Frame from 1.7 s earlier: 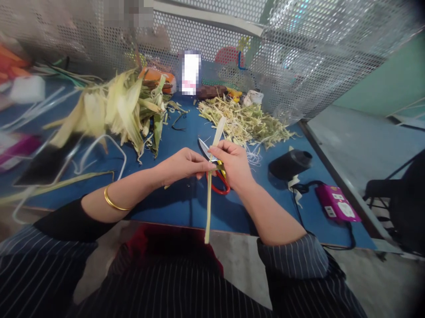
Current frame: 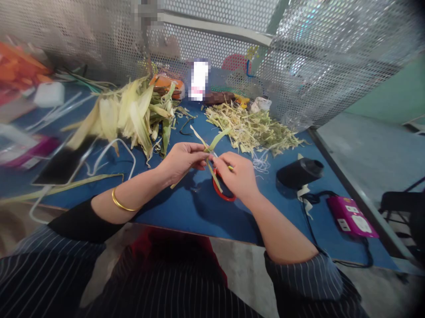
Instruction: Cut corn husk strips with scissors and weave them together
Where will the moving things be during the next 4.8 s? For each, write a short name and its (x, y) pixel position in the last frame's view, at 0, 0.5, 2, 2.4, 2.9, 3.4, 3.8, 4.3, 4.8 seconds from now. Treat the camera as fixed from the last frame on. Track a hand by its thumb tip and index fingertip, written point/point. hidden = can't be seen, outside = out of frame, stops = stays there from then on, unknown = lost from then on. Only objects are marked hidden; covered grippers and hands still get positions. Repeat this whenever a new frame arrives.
woven corn husk strips: (209, 151) (216, 161) (210, 151) (213, 154) (216, 157) (213, 157) (214, 156) (209, 150) (210, 152)
left hand: (213, 156)/(213, 155) (218, 167)/(217, 163) (210, 149)/(211, 150) (215, 154)/(211, 155) (217, 157)/(215, 156) (214, 162)/(214, 159) (215, 162)/(218, 157) (210, 154)/(213, 151) (213, 157)/(213, 157)
right hand: (215, 159)/(217, 169) (218, 156)/(224, 162) (215, 156)/(218, 164) (221, 157)/(218, 159) (221, 156)/(219, 158) (221, 159)/(218, 162) (222, 157)/(219, 160) (214, 162)/(216, 168) (218, 156)/(218, 163)

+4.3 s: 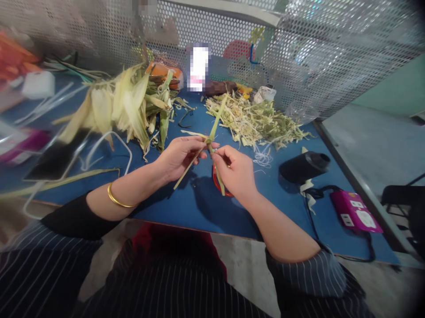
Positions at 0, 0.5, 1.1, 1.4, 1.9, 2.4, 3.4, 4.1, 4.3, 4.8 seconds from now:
woven corn husk strips: (209, 143) (209, 145) (216, 158) (215, 162) (216, 170) (217, 170) (209, 145) (210, 142) (213, 149) (216, 162)
left hand: (209, 147)/(213, 144) (213, 151)/(212, 150) (222, 163)/(220, 167) (221, 165)/(220, 168) (221, 177)/(219, 181) (222, 170)/(223, 178) (215, 149)/(216, 148) (212, 145)/(214, 147) (208, 145)/(215, 151) (224, 166)/(219, 173)
right hand: (214, 156)/(215, 163) (218, 150)/(218, 157) (218, 146)/(221, 159) (222, 147)/(225, 158) (213, 156)/(222, 164) (213, 153)/(218, 161) (209, 157)/(215, 166) (215, 154)/(219, 167) (223, 144)/(220, 152) (218, 151)/(223, 158)

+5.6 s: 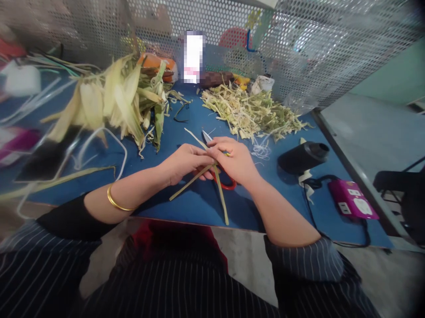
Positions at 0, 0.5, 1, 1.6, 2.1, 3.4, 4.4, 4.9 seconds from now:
woven corn husk strips: (213, 162) (214, 152) (203, 139) (201, 134) (206, 137) (202, 138) (213, 157) (212, 154)
left hand: (217, 162)/(218, 169) (216, 152)/(217, 157) (210, 140)/(208, 140) (205, 138)/(205, 134) (209, 142)/(210, 139) (205, 137)/(207, 137) (217, 167)/(221, 171) (217, 164)/(219, 166)
right hand: (210, 149)/(211, 156) (219, 142)/(218, 142) (210, 153)/(214, 162) (221, 143)/(219, 140) (204, 155)/(205, 161) (210, 149)/(213, 154) (212, 151)/(213, 154) (215, 146)/(213, 148)

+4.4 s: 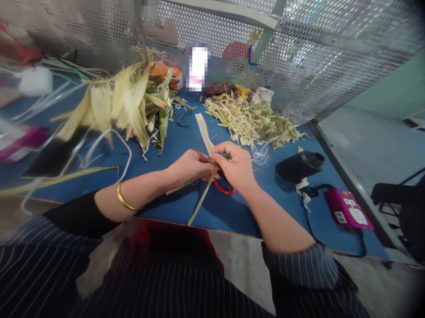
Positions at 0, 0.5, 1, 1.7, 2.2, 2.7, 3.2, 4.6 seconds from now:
woven corn husk strips: (214, 161) (213, 159) (214, 154) (207, 144) (206, 140) (217, 135) (203, 141) (207, 150)
left hand: (218, 171)/(221, 175) (218, 168)/(219, 170) (217, 152)/(219, 159) (212, 143)/(213, 146) (206, 133)/(211, 141) (188, 118)/(185, 119) (212, 140)/(205, 153) (214, 151)/(213, 156)
right hand: (214, 155)/(214, 159) (216, 151)/(215, 153) (219, 146)/(218, 149) (219, 145)/(219, 148) (215, 152)/(215, 157) (228, 144)/(225, 147) (217, 149)/(215, 150) (223, 148)/(223, 144)

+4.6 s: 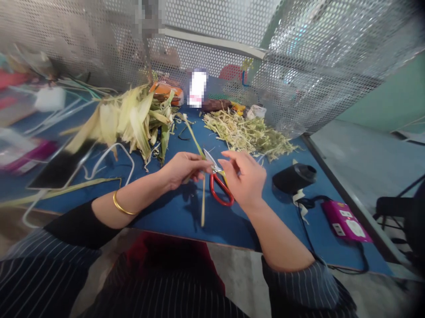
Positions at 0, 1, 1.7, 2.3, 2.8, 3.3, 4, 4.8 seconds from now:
woven corn husk strips: (206, 163) (197, 157) (201, 158) (205, 156) (195, 149) (205, 157) stops
left hand: (213, 164)/(212, 169) (201, 150)/(207, 153) (207, 154)/(212, 158) (209, 163)/(215, 155) (199, 150)/(201, 147) (213, 164)/(212, 164) (208, 159)/(208, 157) (208, 160)/(209, 158)
right hand: (221, 161)/(220, 157) (206, 174)/(206, 176) (208, 169)/(205, 169) (219, 157)/(218, 160) (212, 167)/(208, 165) (215, 165)/(211, 165) (215, 163)/(215, 162) (222, 159)/(217, 158)

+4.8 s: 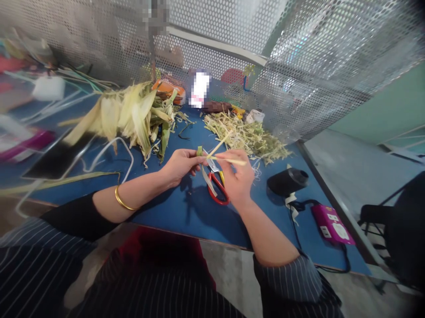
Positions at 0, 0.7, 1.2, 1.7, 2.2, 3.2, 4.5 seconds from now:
woven corn husk strips: (202, 155) (207, 158) (206, 157) (209, 167) (216, 186) (205, 159) (198, 149)
left hand: (207, 159)/(209, 157) (210, 160)/(212, 163) (210, 160)/(209, 165) (212, 173)/(211, 178) (213, 190)/(210, 198) (213, 162)/(211, 167) (200, 151)/(203, 154)
right hand: (222, 159)/(216, 158) (222, 158)/(218, 169) (219, 171)/(218, 181) (215, 167)/(216, 169) (226, 154)/(229, 163) (215, 162)/(214, 164) (234, 161)/(219, 144)

